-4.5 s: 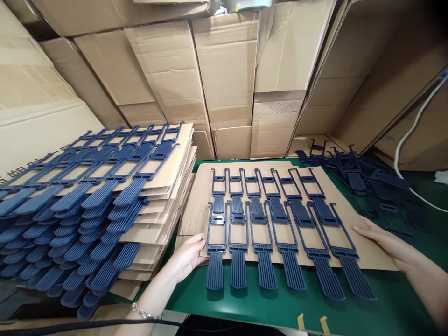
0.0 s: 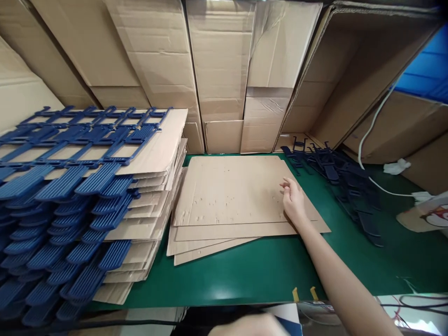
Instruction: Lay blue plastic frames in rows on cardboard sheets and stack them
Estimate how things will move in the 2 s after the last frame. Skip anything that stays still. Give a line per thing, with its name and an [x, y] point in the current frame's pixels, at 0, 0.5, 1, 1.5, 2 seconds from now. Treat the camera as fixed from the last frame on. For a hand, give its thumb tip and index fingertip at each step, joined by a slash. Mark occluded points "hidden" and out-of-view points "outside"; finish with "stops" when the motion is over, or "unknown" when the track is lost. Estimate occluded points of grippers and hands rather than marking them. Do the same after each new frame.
brown cardboard sheet: [237, 189] [237, 189] [237, 189] [243, 190] [259, 193]

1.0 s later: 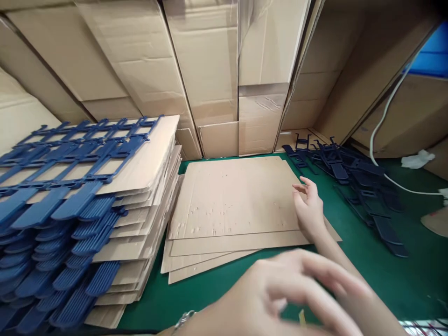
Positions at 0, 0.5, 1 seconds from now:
brown cardboard sheet: [237, 196] [241, 197] [258, 200]
right hand: [296, 191]/[300, 178] [288, 197]/[300, 189] [314, 194]/[315, 202]

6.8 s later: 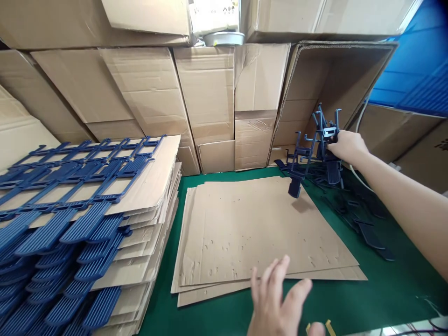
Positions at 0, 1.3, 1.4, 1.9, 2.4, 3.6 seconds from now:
bunch of blue plastic frames: [318, 149] [252, 196] [249, 196] [242, 215] [249, 224] [266, 243]
right hand: [327, 145]/[332, 144] [257, 187]/[259, 184] [256, 189]/[257, 185] [244, 210]/[245, 207] [250, 212]/[248, 216] [299, 202]/[293, 190]

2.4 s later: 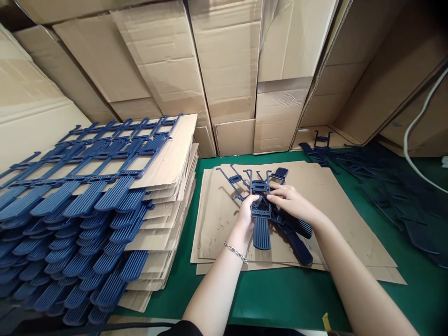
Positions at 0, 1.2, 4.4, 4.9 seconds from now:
bunch of blue plastic frames: [266, 207] [283, 228] [261, 204] [257, 200]
right hand: [268, 195]/[265, 199] [327, 188]/[320, 175] [293, 190]/[289, 194] [297, 224]/[289, 227]

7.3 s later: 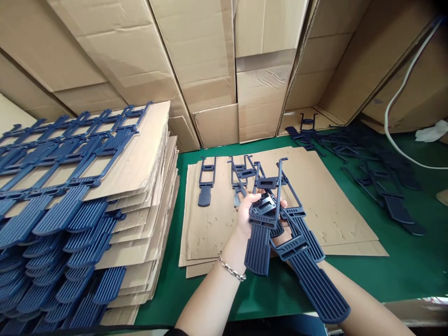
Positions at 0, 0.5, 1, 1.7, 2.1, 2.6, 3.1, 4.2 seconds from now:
bunch of blue plastic frames: [277, 222] [261, 211] [246, 201] [225, 188] [247, 202] [217, 209] [209, 207] [242, 203]
blue plastic frame: hidden hidden hidden hidden [283, 166] [252, 177] [251, 179] [249, 176]

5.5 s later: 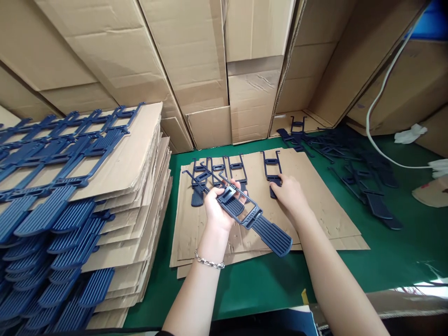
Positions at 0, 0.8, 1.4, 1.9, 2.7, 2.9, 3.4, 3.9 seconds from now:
bunch of blue plastic frames: [239, 207] [239, 208] [238, 200] [220, 193] [245, 190] [248, 191] [240, 188] [300, 167]
blue plastic frame: [273, 174] [256, 173] stops
blue plastic frame: hidden hidden hidden [284, 167] [275, 172] stops
left hand: [225, 190]/[226, 182] [226, 188]/[229, 180] [219, 181]/[222, 179] [224, 181]/[225, 180] [261, 197]/[252, 185] [266, 200]/[258, 187] [250, 186]/[249, 182] [275, 206]/[278, 198]
right hand: [274, 182]/[277, 176] [258, 188]/[264, 176] [257, 197]/[258, 205] [287, 179]/[285, 183] [278, 192]/[280, 179] [276, 191]/[277, 179] [263, 196]/[253, 185] [297, 175]/[308, 168]

